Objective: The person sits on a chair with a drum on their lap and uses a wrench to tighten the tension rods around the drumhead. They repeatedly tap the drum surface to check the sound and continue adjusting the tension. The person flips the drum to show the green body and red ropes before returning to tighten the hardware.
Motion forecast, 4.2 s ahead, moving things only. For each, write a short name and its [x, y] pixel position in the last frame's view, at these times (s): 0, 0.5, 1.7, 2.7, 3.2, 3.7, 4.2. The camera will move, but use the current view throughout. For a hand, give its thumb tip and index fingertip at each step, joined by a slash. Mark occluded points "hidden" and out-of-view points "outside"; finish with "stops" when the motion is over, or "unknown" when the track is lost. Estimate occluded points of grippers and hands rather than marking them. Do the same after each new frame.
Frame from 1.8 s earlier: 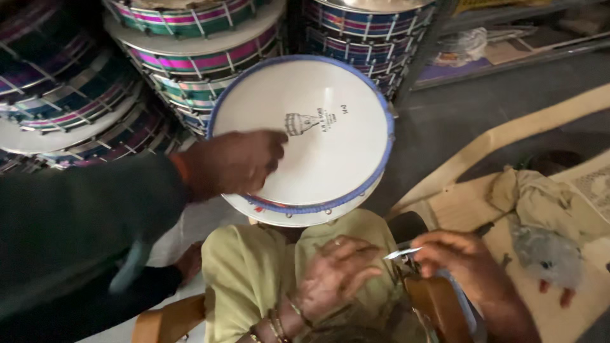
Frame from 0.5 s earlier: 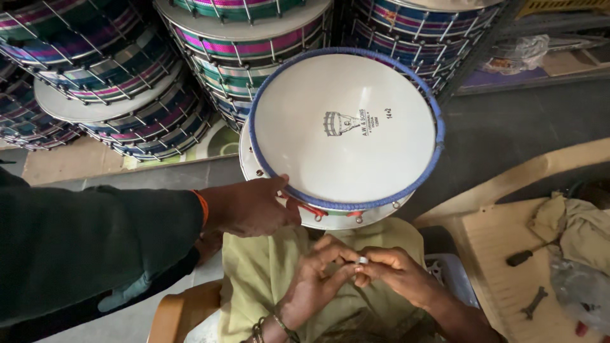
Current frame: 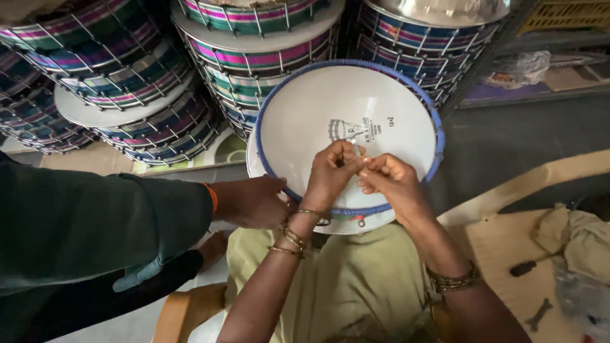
left hand: [367, 159]/[361, 157] [357, 156]/[354, 157] [358, 158]/[347, 164] [359, 161]/[357, 164] stops
right hand: [365, 172]/[365, 170] [367, 167]/[362, 160] [385, 174]/[373, 172] [361, 175]/[363, 168] [360, 176]/[369, 163] [358, 178]/[366, 167] [360, 180]/[370, 162]

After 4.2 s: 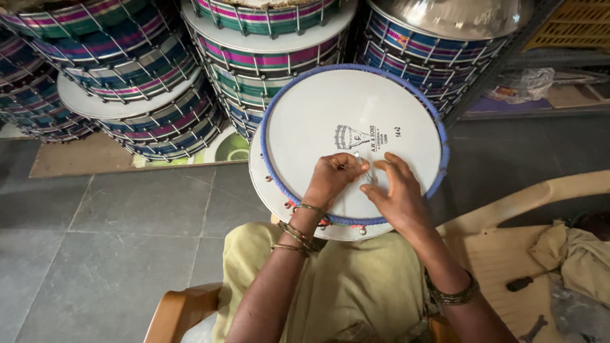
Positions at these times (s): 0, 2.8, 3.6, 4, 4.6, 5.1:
left hand: [367, 167]/[361, 171] [378, 168]/[380, 157] [374, 165]/[366, 174] [373, 165]/[366, 174] [374, 166]/[367, 174] [374, 167]/[364, 177]
right hand: [368, 186]/[378, 168] [354, 181]/[367, 172] [376, 186]/[379, 175] [375, 185]/[378, 176] [374, 192]/[386, 185] [374, 192]/[387, 185]

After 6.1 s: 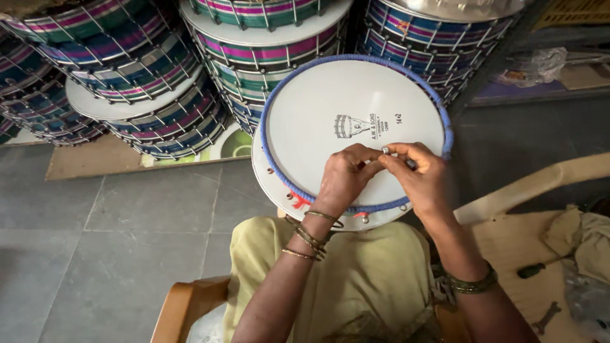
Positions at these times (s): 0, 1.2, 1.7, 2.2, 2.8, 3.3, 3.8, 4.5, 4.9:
metal tension hook bolt: [389, 152] [381, 220] [385, 214] [384, 214] [380, 216] [381, 213] [381, 210] hidden hidden
small metal nut: hidden hidden hidden hidden hidden hidden [380, 238] [370, 228] hidden
left hand: [382, 166]/[381, 156] [371, 216]/[377, 201] [373, 218]/[376, 200] [369, 218]/[383, 207] [369, 216]/[380, 208] [377, 215]/[379, 208] [383, 213]/[382, 207] [387, 209]/[386, 203] [386, 208]/[385, 201]
right hand: [384, 159]/[388, 149] [391, 228]/[391, 220] [389, 222]/[389, 214] [385, 221]/[385, 217] [381, 218]/[373, 222] [381, 224]/[379, 225] [386, 239]/[381, 237] [376, 231]/[374, 229] [374, 227]/[371, 225]

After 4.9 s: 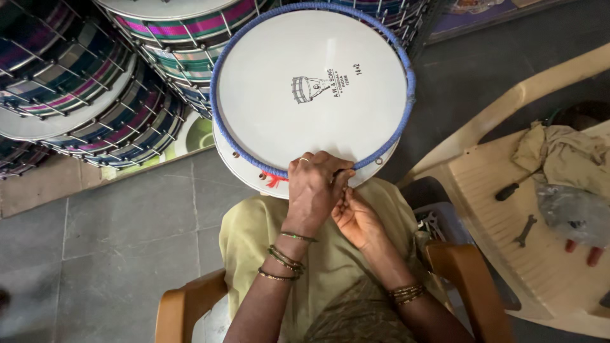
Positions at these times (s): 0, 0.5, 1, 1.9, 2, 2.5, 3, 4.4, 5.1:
right hand: [350, 190]/[347, 189] [350, 182]/[340, 177] [349, 177]/[339, 179] [350, 185]/[340, 186] [349, 179]/[342, 188] [349, 185]/[340, 192] [351, 187]/[347, 187] stops

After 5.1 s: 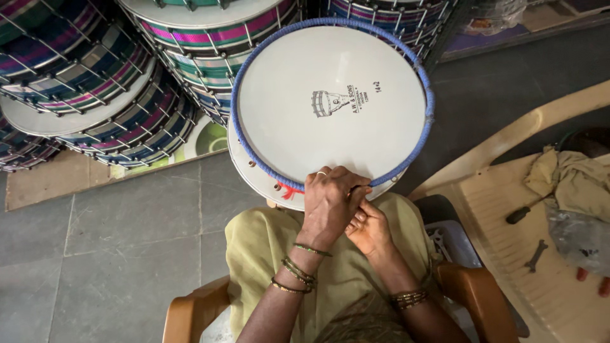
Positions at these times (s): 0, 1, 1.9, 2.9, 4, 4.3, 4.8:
white drum with blue rim: [332, 105] [334, 108] [333, 115] [327, 125] [333, 114] stops
left hand: [368, 191]/[366, 185] [368, 189]/[363, 180] [239, 148]/[240, 144] [372, 224]/[368, 219] [315, 183]/[281, 184] [326, 184]/[290, 190] [302, 206]/[291, 201]
right hand: [364, 196]/[357, 198] [370, 195]/[362, 199] [398, 193]/[382, 187] [429, 171]/[408, 179] [439, 100]/[432, 91] [386, 150]/[382, 137] [351, 196]/[345, 182]

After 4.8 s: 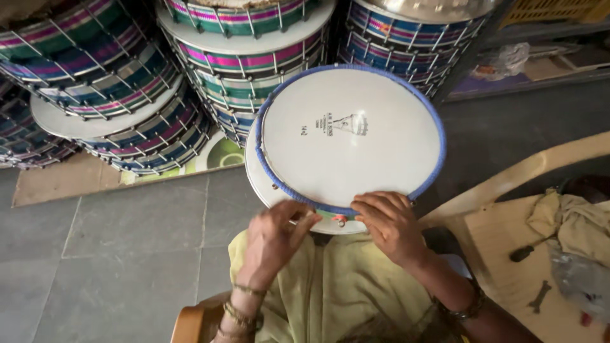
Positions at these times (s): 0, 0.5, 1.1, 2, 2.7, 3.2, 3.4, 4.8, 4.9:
left hand: [313, 223]/[303, 218] [327, 217]/[327, 205] [354, 222]/[360, 197] [360, 221]/[365, 193] [362, 219]/[368, 193] [358, 219]/[367, 193] [361, 223]/[369, 195] [353, 231]/[367, 205] [351, 230]/[362, 211]
right hand: [361, 218]/[356, 204] [365, 225]/[361, 214] [365, 222]/[361, 209] [371, 216]/[367, 204] [571, 272]/[571, 268] [581, 295]/[584, 304] [567, 286]/[571, 300] outside outside/[603, 279]

